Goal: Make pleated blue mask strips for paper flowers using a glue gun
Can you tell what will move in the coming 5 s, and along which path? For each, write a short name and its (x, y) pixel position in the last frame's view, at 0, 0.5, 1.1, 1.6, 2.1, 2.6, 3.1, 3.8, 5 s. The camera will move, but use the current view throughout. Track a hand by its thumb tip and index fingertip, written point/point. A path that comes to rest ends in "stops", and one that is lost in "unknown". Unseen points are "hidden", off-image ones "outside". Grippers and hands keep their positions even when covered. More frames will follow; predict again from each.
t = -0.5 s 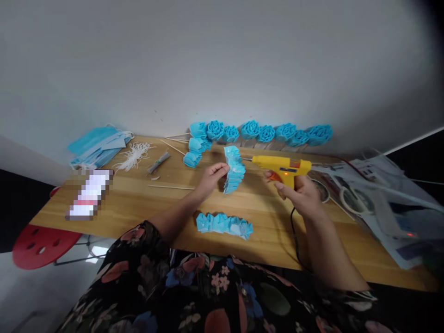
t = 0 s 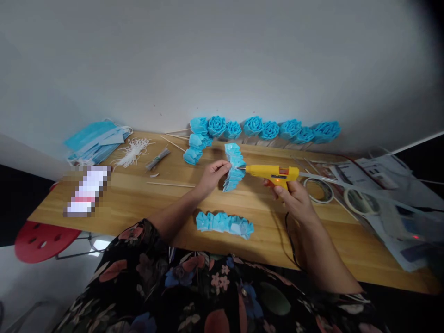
yellow hot glue gun: (277, 174) (277, 174) (278, 175) (288, 166) (272, 174) (282, 177) stops
right hand: (273, 184)/(267, 183) (273, 184)/(268, 183) (271, 185)/(269, 185) (282, 175)/(275, 179) (272, 176)/(278, 188) (254, 177)/(251, 177) (248, 175)/(247, 177) stops

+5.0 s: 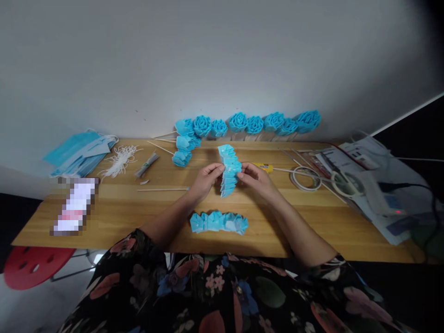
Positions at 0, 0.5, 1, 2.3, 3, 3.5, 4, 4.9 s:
left hand: (227, 166)/(226, 170) (235, 178)/(228, 176) (231, 173)/(226, 172) (235, 177)/(230, 176) (231, 171)/(228, 172) (222, 164)/(220, 172) (226, 166)/(220, 176) (221, 165)/(218, 178)
right hand: (235, 173)/(236, 172) (233, 177)/(241, 181) (255, 159)/(256, 168) (246, 166)/(239, 168) (241, 171)/(239, 168) stops

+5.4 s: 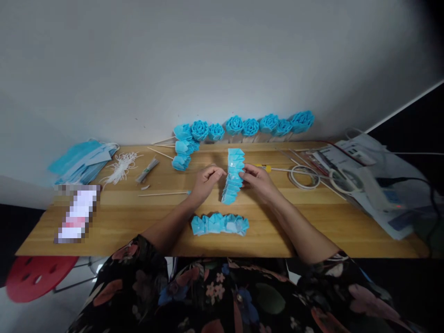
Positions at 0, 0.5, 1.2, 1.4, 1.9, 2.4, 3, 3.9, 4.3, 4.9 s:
pleated blue mask strip: (234, 176) (234, 177) (229, 181) (232, 185) (232, 184) (229, 178) (231, 178) (231, 180) (228, 172) (225, 166)
left hand: (224, 170)/(224, 177) (221, 168)/(222, 169) (225, 171)/(221, 176) (229, 173)/(225, 179) (228, 172)/(224, 178) (223, 166)/(222, 172) (227, 175)/(224, 165) (230, 176)/(228, 176) (224, 168)/(221, 170) (220, 164)/(218, 167)
right hand: (237, 174)/(238, 174) (237, 174)/(237, 175) (238, 171)/(233, 174) (238, 171)/(236, 177) (240, 168)/(237, 177) (232, 179)/(232, 178) (238, 170)/(236, 177) (234, 175)/(237, 179) (266, 168)/(273, 178) (266, 172)/(267, 168)

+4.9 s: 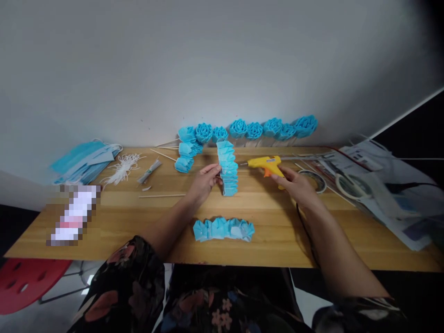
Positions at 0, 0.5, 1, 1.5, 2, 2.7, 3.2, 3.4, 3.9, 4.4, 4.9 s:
yellow hot glue gun: (268, 166) (282, 166) (273, 170) (270, 171) (271, 171) (277, 169) (269, 171) (269, 173) (276, 175) stops
right hand: (270, 175)/(271, 172) (273, 179)/(266, 173) (265, 181)/(263, 180) (263, 182)/(263, 185) (263, 183)/(266, 186) (267, 180)/(264, 181) (265, 176)/(271, 190) (267, 179)/(276, 189) (241, 183)/(236, 172) (234, 177)/(235, 173) (234, 175)/(236, 175)

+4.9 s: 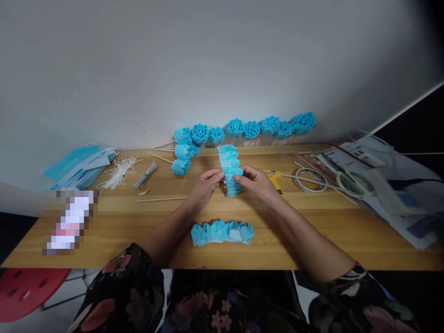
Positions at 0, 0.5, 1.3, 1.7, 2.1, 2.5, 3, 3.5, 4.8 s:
pleated blue mask strip: (231, 170) (233, 173) (232, 179) (231, 174) (232, 179) (231, 178) (234, 176) (236, 177) (234, 182)
left hand: (226, 173)/(226, 174) (228, 176)/(227, 177) (226, 170)/(222, 176) (225, 169)/(223, 174) (229, 174)/(225, 180) (227, 172)/(223, 178) (232, 177)/(228, 184) (233, 178)/(231, 185) (230, 176)/(226, 181)
right hand: (231, 177)/(233, 176) (234, 177)/(237, 178) (238, 171)/(233, 171) (237, 173)/(239, 179) (238, 174)/(238, 179) (240, 174)/(236, 171) (241, 177)/(237, 160) (240, 179)/(238, 156) (239, 179)/(235, 157)

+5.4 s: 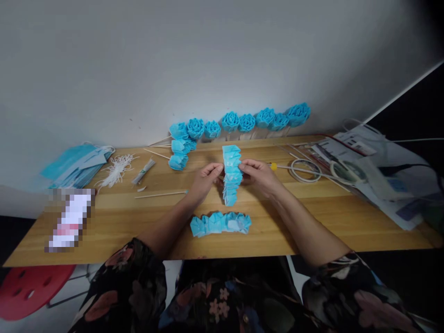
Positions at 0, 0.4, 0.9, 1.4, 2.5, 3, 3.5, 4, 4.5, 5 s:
pleated blue mask strip: (232, 175) (235, 172) (228, 170) (227, 170) (222, 163) (219, 159) (219, 163) stops
pleated blue mask strip: (221, 223) (221, 223) (221, 223) (221, 223) (221, 223) (221, 223) (221, 223) (221, 223) (221, 223) (229, 200)
left hand: (225, 167)/(225, 170) (230, 174)/(228, 176) (222, 165)/(221, 167) (225, 173)/(223, 162) (219, 166)/(215, 154) (216, 166)/(211, 152) (207, 163)/(208, 156) (208, 163)/(210, 156) (224, 172)/(231, 168) (237, 196)/(244, 183)
right hand: (237, 165)/(236, 168) (240, 161)/(240, 167) (234, 171)/(228, 163) (231, 175)/(226, 163) (230, 172)/(225, 164) (229, 177)/(224, 168) (243, 168)/(246, 177) (238, 169)/(254, 182) (239, 218)/(236, 218) (245, 196)/(247, 198)

